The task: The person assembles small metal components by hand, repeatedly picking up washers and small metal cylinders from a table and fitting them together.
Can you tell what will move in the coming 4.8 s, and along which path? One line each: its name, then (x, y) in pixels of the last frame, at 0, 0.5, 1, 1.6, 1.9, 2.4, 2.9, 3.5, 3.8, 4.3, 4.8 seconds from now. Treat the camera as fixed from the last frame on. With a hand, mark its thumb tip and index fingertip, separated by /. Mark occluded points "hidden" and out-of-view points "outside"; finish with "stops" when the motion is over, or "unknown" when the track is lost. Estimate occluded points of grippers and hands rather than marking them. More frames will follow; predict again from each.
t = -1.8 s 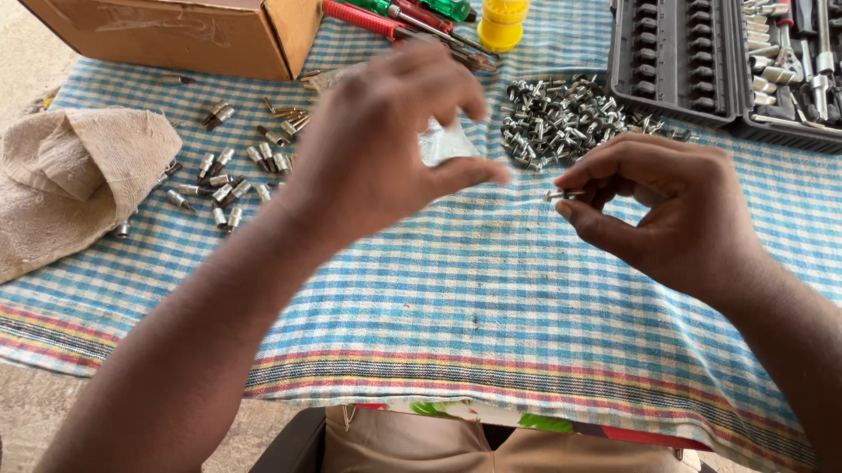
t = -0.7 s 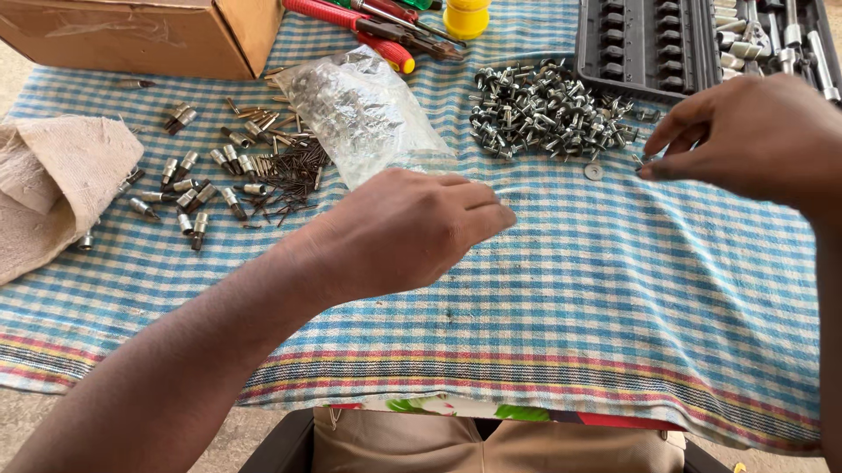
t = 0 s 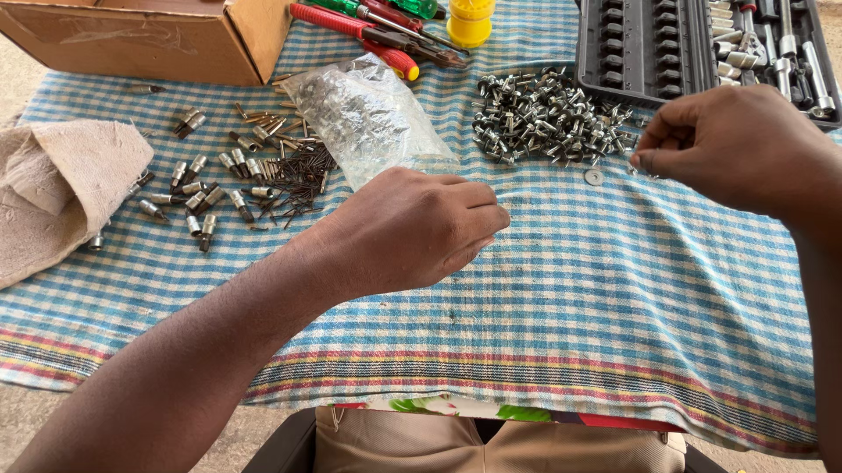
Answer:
small metal screw with washer: (635, 166) (517, 198) (519, 192) (528, 201) (539, 214) (542, 224) (534, 217) stops
left hand: (485, 239)/(492, 224) (518, 228)/(506, 181) (509, 216)/(507, 178) (512, 222)/(508, 192) (519, 238)/(519, 203) (515, 236)/(520, 208) (520, 229)/(517, 210) (515, 225)/(522, 209) stops
right hand: (639, 161)/(658, 157) (538, 203)/(528, 180) (537, 205)/(530, 184) (545, 213)/(541, 187) (550, 232)/(547, 198) (544, 241)/(551, 212) (533, 244)/(548, 200) (537, 243)/(548, 200) (541, 230)/(548, 196) (538, 241)/(545, 190) (535, 232)/(543, 199)

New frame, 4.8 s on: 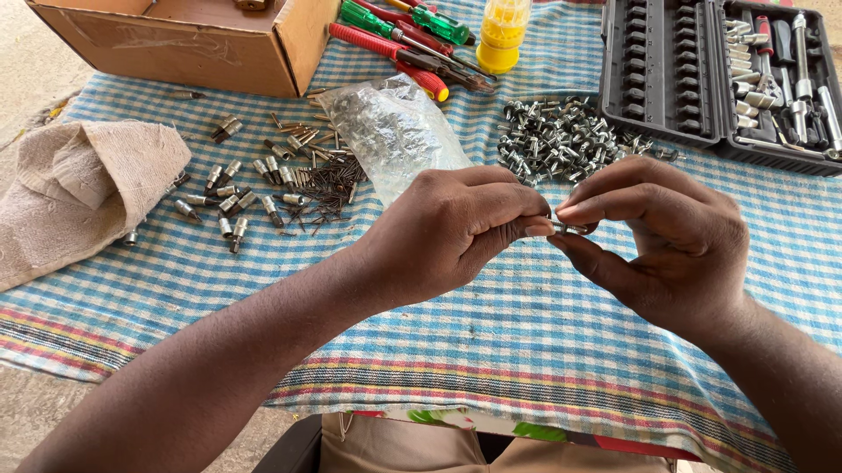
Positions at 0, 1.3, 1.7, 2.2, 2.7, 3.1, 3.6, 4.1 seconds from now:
small metal screw with washer: (566, 227) (555, 223) (556, 229) (545, 245) hidden hidden hidden hidden
left hand: (540, 234)/(546, 218) (541, 239)/(539, 216) (540, 244)/(527, 231) (479, 116)/(418, 132) (456, 99)/(409, 134) (451, 193)/(458, 118) (429, 157)/(451, 109) (418, 149)/(432, 115)
right hand: (560, 243)/(571, 212) (565, 236)/(567, 211) (558, 246)/(562, 213) (549, 266)/(540, 248) (511, 210)/(518, 181) (701, 98)/(699, 93) (671, 112)/(680, 104) (679, 110)/(689, 107)

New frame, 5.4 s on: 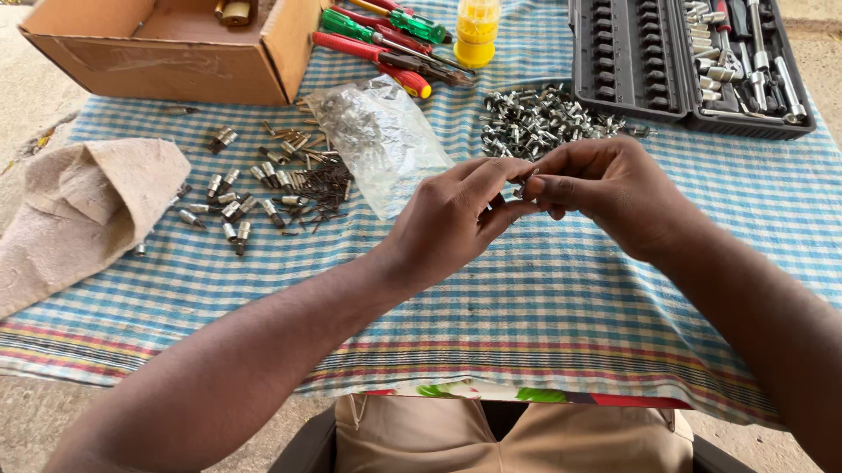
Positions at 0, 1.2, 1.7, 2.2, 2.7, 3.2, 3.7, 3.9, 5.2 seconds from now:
small metal screw with washer: (522, 191) hidden (530, 158) (543, 152) (532, 158) (541, 159) (542, 152) (542, 157) hidden
left hand: (530, 210)/(528, 165) (541, 163)/(528, 160) (540, 170)/(538, 164) (538, 166)/(534, 149) (526, 151)/(510, 165) (527, 133)/(527, 183) (533, 144)/(524, 172) (529, 140)/(522, 177) (403, 130)/(408, 115)
right hand: (534, 190)/(527, 186) (765, 35)/(714, 61) (538, 157)/(535, 154) (556, 144)/(549, 148) (539, 167)/(538, 151) (536, 173)/(547, 139) (542, 171)/(552, 134) (541, 172)/(551, 141) (431, 193)/(412, 174)

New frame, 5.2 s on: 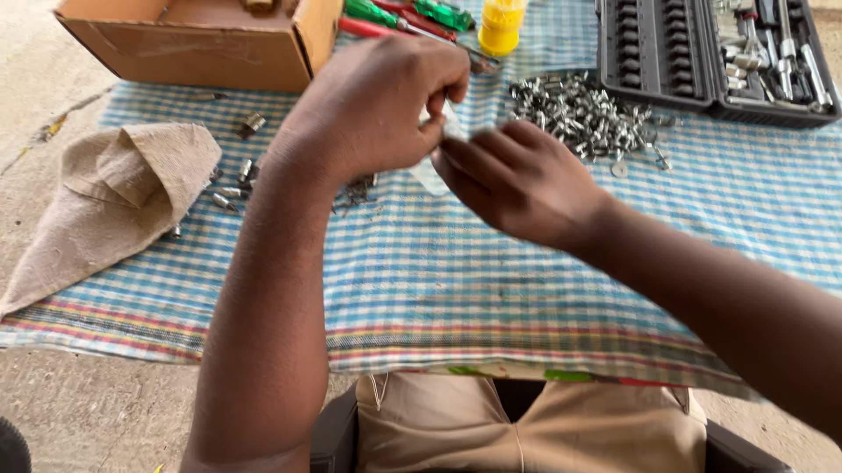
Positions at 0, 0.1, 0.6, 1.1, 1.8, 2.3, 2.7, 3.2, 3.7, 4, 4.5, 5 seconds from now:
small metal screw with washer: hidden hidden (641, 129) (590, 134) (583, 137) (591, 133) (592, 135) (604, 134) stops
left hand: (434, 112)/(441, 95) (441, 121)/(444, 97) (557, 201)/(547, 190) (584, 182)/(571, 152) (584, 146)/(567, 158) (576, 135)/(569, 156) (579, 132)/(573, 153) (590, 139)/(579, 139) (597, 131)/(570, 149) (594, 131)/(573, 148) (590, 132)/(573, 147) (592, 134)/(579, 144)
right hand: (464, 177)/(446, 157) (481, 173)/(467, 155) (653, 126)/(671, 115) (602, 137)/(590, 130) (595, 149)/(593, 131) (590, 149)/(601, 122) (591, 153)/(607, 111) (592, 154)/(595, 123) (598, 140)/(599, 122) (599, 140)/(604, 120) (600, 145)/(605, 115) (596, 150)/(606, 117)

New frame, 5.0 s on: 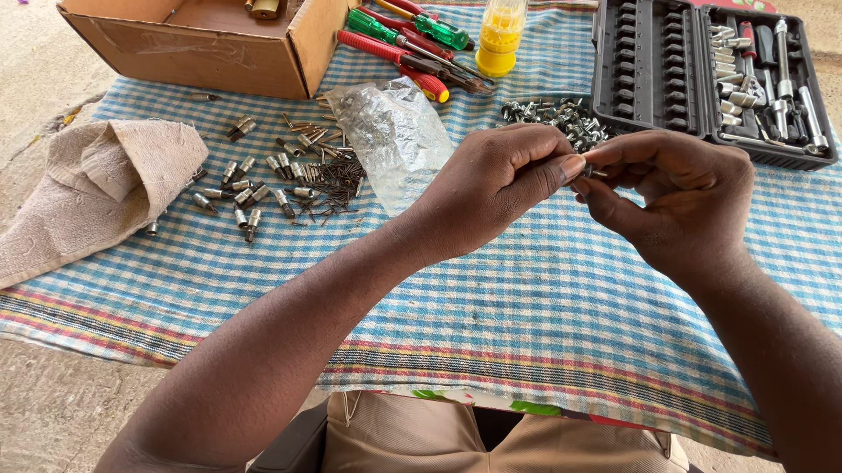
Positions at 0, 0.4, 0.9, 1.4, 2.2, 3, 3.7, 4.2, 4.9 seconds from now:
small metal screw with washer: hidden hidden hidden hidden hidden hidden hidden (628, 168) (556, 174)
left hand: (578, 170)/(566, 179) (577, 169)/(561, 180) (572, 165)/(548, 182) (578, 169)/(554, 186) (582, 169)/(554, 194) (483, 85)/(433, 90) (551, 219)/(539, 196) (552, 223)/(542, 196) (562, 190)/(557, 161)
right hand: (583, 186)/(594, 155) (581, 184)/(590, 157) (583, 187)/(593, 144) (581, 184)/(594, 161) (587, 195)/(596, 168) (463, 168)/(464, 141) (618, 169)/(617, 144) (603, 172)/(615, 165) (572, 179)/(569, 168)

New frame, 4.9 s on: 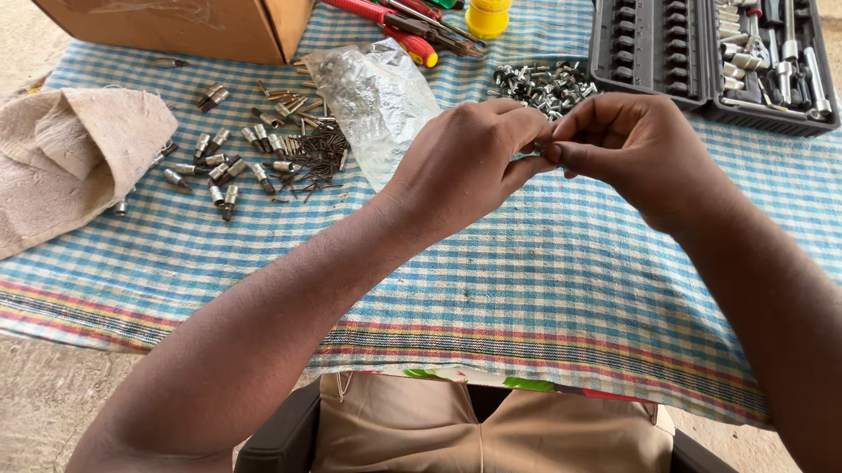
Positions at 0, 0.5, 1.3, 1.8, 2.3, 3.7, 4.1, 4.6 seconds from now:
small metal screw with washer: (542, 147) (546, 126) (559, 134) (561, 132) (559, 129) (560, 142) stops
left hand: (548, 164)/(542, 133) (539, 136)/(545, 114) (547, 119)/(529, 141) (548, 124)/(532, 140) (547, 121)/(530, 139) (555, 131)/(527, 158) (552, 125)/(532, 154) (554, 133)/(530, 162)
right hand: (558, 152)/(556, 140) (563, 142)/(557, 119) (551, 147)/(567, 114) (548, 142)/(570, 111) (553, 142)/(578, 102) (555, 155)/(588, 108) stops

